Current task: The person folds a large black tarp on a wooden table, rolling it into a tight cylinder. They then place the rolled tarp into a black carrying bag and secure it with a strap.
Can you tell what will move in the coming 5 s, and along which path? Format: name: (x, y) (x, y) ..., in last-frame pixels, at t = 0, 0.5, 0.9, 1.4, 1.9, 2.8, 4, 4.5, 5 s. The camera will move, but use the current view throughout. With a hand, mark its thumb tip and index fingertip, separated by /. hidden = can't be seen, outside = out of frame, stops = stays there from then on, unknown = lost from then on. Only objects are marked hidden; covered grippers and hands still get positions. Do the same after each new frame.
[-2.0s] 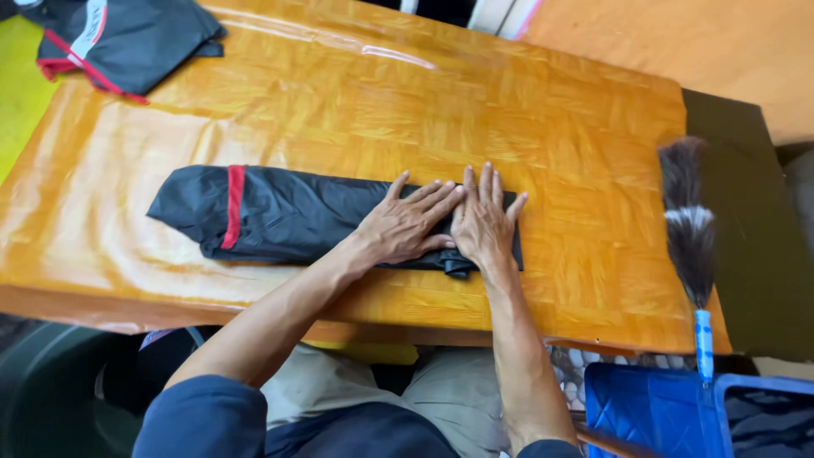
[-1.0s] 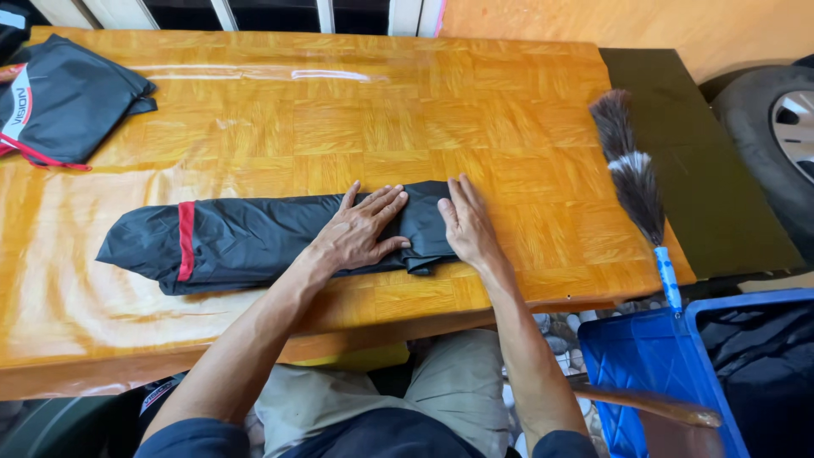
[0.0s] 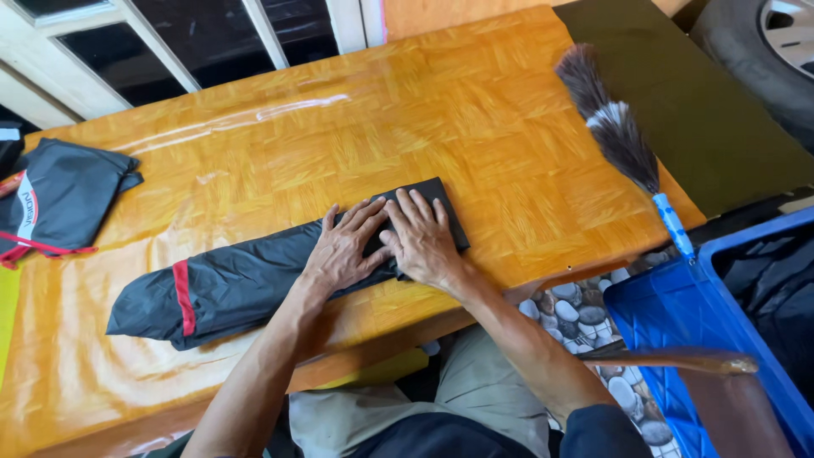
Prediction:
black tarp with red stripe: (286, 270) (293, 262) (309, 258) (306, 254) (310, 248) (367, 237) (356, 247) stops
left hand: (394, 253)/(390, 211) (397, 266)/(391, 219) (287, 282)/(236, 273) (252, 256)/(236, 278) (274, 240)/(237, 262) (298, 270)/(305, 265) (359, 233)/(358, 192) (390, 247)/(392, 210) (394, 245)/(400, 207)
right hand: (382, 234)/(388, 203) (391, 206)/(397, 204) (378, 200)/(396, 202) (379, 199)/(396, 199) (381, 197)/(396, 199) (415, 232)/(399, 196) (402, 184)/(407, 197) (420, 173)/(414, 194) (418, 175)/(412, 196)

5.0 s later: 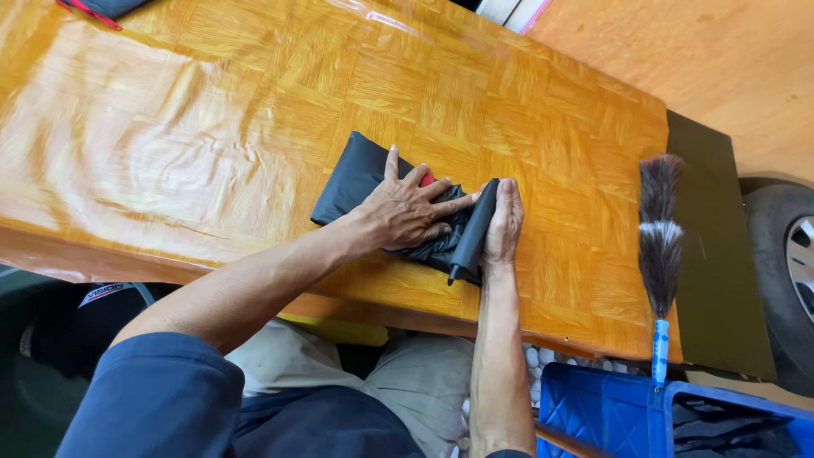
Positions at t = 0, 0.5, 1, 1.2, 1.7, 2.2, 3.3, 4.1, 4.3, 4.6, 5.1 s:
black tarp with red stripe: (404, 210) (396, 205) (410, 204) (413, 208) (415, 212) (418, 215) (425, 209) (416, 208) (407, 207) (393, 202) (373, 208)
left hand: (449, 229)/(473, 197) (447, 225)/(471, 195) (427, 245)/(460, 165) (444, 226)/(463, 168) (433, 231)/(459, 184) (438, 233)/(455, 188) (439, 196)/(446, 160) (426, 237)/(431, 195) (422, 236)/(424, 200) (414, 195)/(416, 156) (363, 175)/(332, 178)
right hand: (507, 180)/(484, 193) (480, 172)/(470, 188) (460, 174)/(456, 180) (454, 179)/(458, 184) (481, 184)/(493, 161) (452, 209)/(472, 183) (447, 224)/(493, 213) (444, 227)/(486, 206) (427, 228)/(453, 200) (405, 236)/(410, 196) (403, 238)/(372, 213)

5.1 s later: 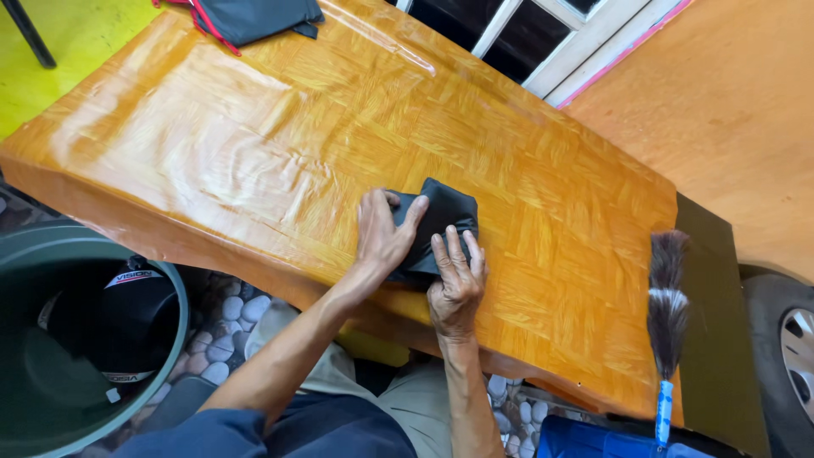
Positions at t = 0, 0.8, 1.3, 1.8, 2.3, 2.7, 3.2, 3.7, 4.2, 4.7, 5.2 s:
black tarp with red stripe: (430, 234) (473, 270) (468, 270) (450, 261) (471, 275) (464, 267) (468, 272) (448, 251) stops
left hand: (427, 205)/(396, 204) (449, 281)/(424, 226) (460, 286)/(457, 246) (452, 272)/(447, 250) (461, 283)/(455, 255) (460, 285)/(452, 248) (462, 247)/(460, 194) (442, 197)/(439, 211) (452, 190)/(436, 208) (451, 193)/(447, 193) (444, 207)/(458, 201)
right hand: (451, 265)/(431, 238) (564, 263)/(505, 238) (544, 278)/(513, 263) (433, 272)/(466, 254) (460, 293)/(505, 259) (480, 258)/(501, 247) (493, 222)/(499, 237) (475, 195)/(477, 199) (453, 215)/(473, 197) (449, 214)/(463, 218) (453, 219)/(475, 205)

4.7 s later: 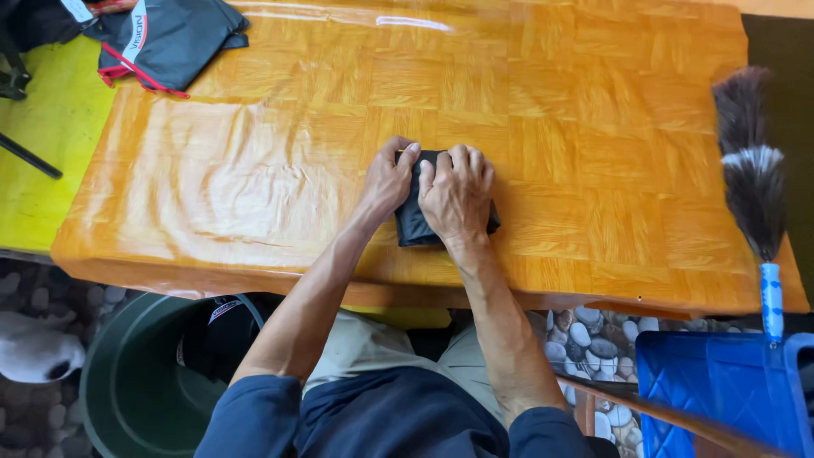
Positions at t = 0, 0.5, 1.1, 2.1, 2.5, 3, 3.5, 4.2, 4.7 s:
black tarp with red stripe: (439, 201) (444, 202) (465, 214) (449, 225) (438, 225) (444, 201) (454, 186) (463, 222) (437, 213)
left hand: (417, 143)/(419, 143) (420, 160)/(434, 147) (454, 189)/(455, 172) (456, 222)/(406, 171) (431, 183)/(394, 143) (414, 158)/(421, 145) (416, 166)/(396, 134) (472, 223)/(432, 165) (428, 158)/(422, 172)
right hand: (422, 165)/(442, 163) (425, 169)/(447, 144) (507, 176)/(502, 193) (445, 234)/(478, 182) (416, 184)/(438, 146) (414, 193)/(439, 154) (422, 229)/(431, 191) (507, 212)/(499, 207) (472, 170)/(474, 189)

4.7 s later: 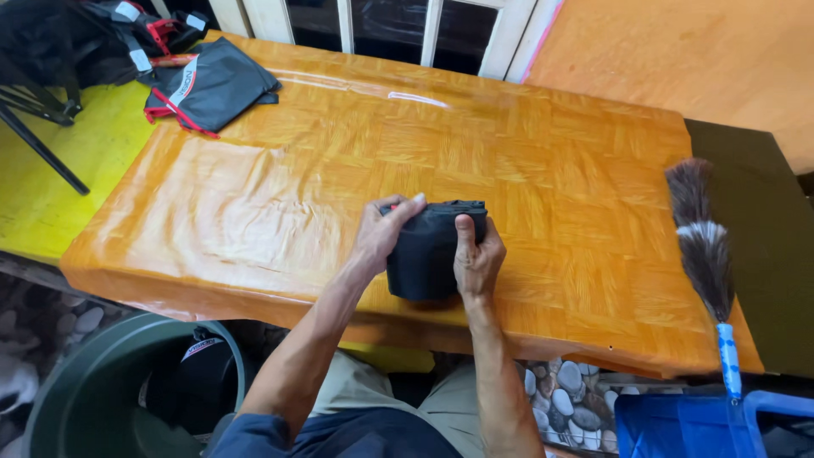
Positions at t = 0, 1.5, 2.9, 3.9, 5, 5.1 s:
black tarp with red stripe: (430, 249) (442, 237) (413, 257) (424, 273) (395, 276) (399, 271)
left hand: (425, 200)/(419, 213) (444, 255)/(429, 197) (421, 270)/(414, 239) (421, 292)/(420, 257) (405, 290)/(407, 254) (404, 287)/(405, 257)
right hand: (462, 213)/(463, 232) (485, 232)/(478, 218) (432, 280)/(446, 261) (455, 272)/(462, 224) (360, 293)/(390, 285) (357, 289)/(383, 287)

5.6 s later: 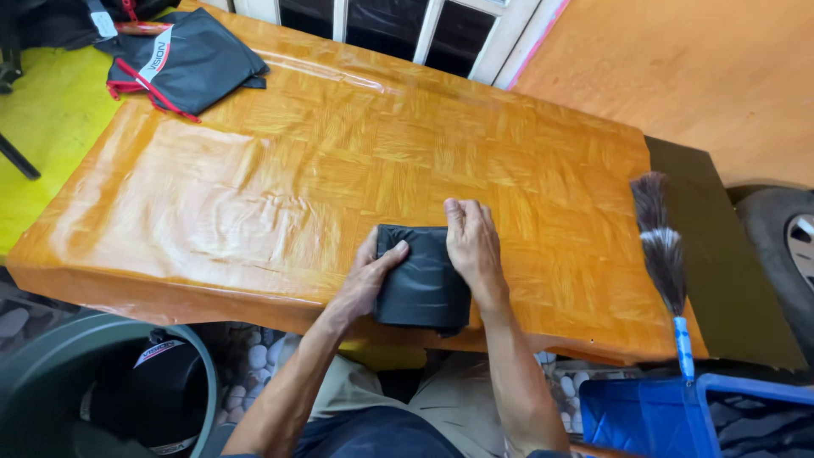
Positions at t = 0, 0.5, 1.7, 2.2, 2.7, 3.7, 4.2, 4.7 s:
black tarp with red stripe: (421, 276) (413, 268) (430, 229) (413, 197) (444, 278) (512, 239) (507, 276) (497, 276)
black VISION pouch with red zipper: (191, 62) (191, 62) (191, 62) (191, 62) (313, 147) (450, 189) (421, 180) (398, 176)
left hand: (418, 237)/(390, 219) (391, 235)/(404, 218) (431, 200)/(429, 205) (429, 195)/(424, 199) (443, 236)/(451, 224) (497, 253)/(503, 237) (452, 223)/(461, 221) (427, 224)/(441, 229)
right hand: (450, 199)/(454, 211) (418, 198)/(439, 214) (334, 176)/(328, 139) (144, 160)/(140, 116) (312, 216)/(326, 202) (486, 255)/(500, 243) (511, 270)/(529, 259) (507, 274)/(516, 260)

